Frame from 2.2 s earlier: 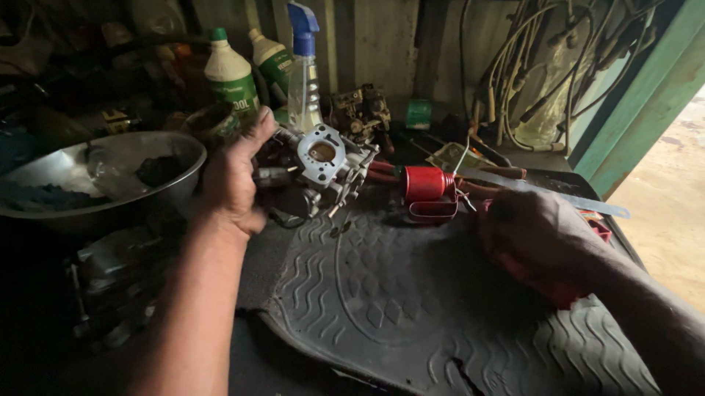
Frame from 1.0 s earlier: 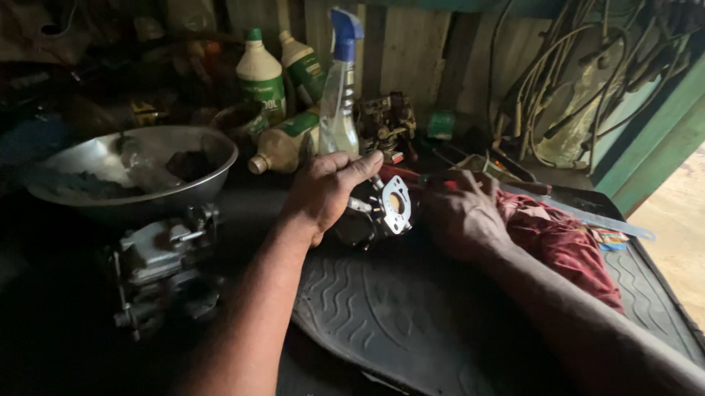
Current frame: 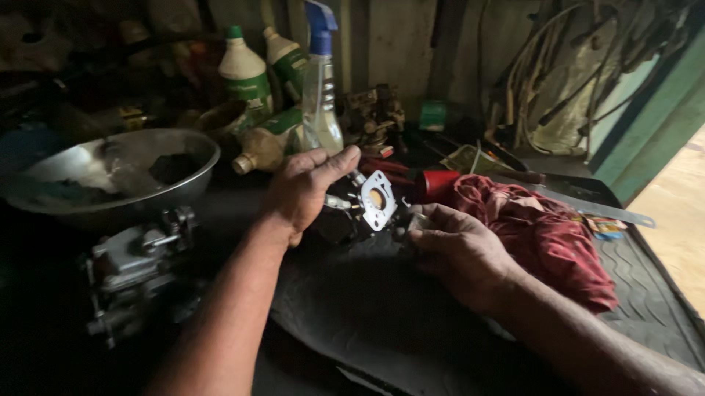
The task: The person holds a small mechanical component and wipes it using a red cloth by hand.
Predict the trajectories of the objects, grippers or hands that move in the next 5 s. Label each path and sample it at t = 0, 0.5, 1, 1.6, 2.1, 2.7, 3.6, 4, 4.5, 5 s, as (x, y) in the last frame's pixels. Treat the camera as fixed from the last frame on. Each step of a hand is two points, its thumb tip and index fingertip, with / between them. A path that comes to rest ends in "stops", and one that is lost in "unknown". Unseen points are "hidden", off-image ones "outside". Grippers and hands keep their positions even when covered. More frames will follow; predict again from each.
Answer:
small metal carburetor with silver flange: (360, 207) (358, 207) (360, 207) (358, 205) (357, 206) (358, 212) (373, 215) (373, 215) (371, 217) (374, 204)
small gray sandpaper piece: (418, 225) (425, 217) (411, 213) (417, 203) (416, 208) (413, 223) (433, 198) (400, 208) (400, 211) (440, 178)
left hand: (350, 150)/(358, 169) (346, 150)/(353, 154) (351, 149)/(359, 169) (346, 147)/(355, 164) (348, 152)/(358, 172) (344, 154)/(352, 159) (359, 154)/(369, 178) (371, 155)/(379, 182) (372, 159)/(378, 184) (356, 145)/(367, 168)
right hand: (415, 231)/(407, 211) (433, 209)/(430, 206) (433, 227)/(418, 199) (433, 214)/(419, 195) (430, 215)/(426, 208) (421, 221)/(413, 215) (437, 201)/(434, 194) (407, 217)/(403, 189) (415, 210)/(402, 184) (454, 173)/(445, 158)

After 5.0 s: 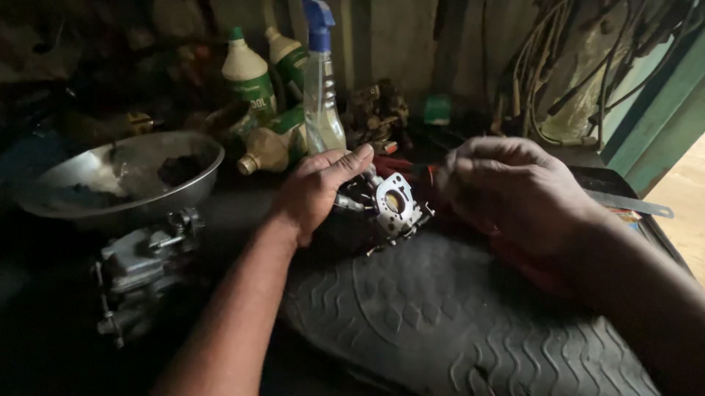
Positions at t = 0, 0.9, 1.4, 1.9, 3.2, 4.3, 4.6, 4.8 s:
small metal carburetor with silver flange: (379, 209) (364, 222) (363, 224) (364, 221) (370, 220) (377, 219) stops
small gray sandpaper piece: (445, 181) (386, 213) (386, 215) (382, 208) (383, 229) (412, 201) (405, 200) (405, 218)
left hand: (361, 151)/(372, 173) (374, 161)/(382, 185) (367, 163)/(377, 184) (363, 157)/(374, 183) (362, 155)/(376, 168) (363, 162)/(374, 177) stops
right hand: (459, 177)/(450, 162) (414, 213)/(394, 188) (404, 208)/(389, 191) (407, 236)/(377, 208) (421, 250)/(396, 232) (441, 207)/(431, 188) (427, 223)/(408, 195) (423, 231)/(404, 207)

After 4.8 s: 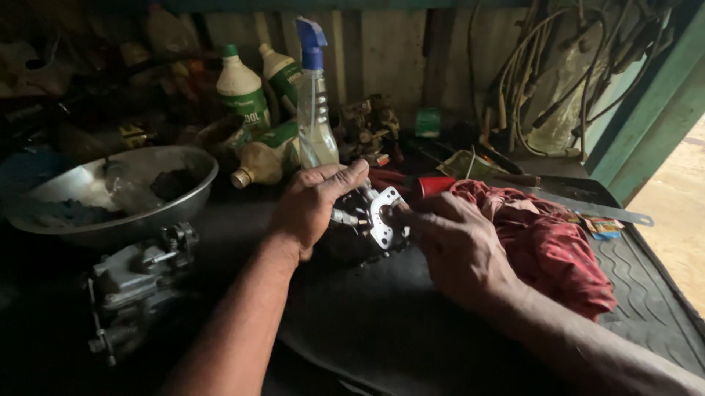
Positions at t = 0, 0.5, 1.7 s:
small gray sandpaper piece: (398, 218) (390, 208) (375, 220)
right hand: (416, 231)/(397, 207) (410, 214)/(389, 191) (405, 243)/(375, 216)

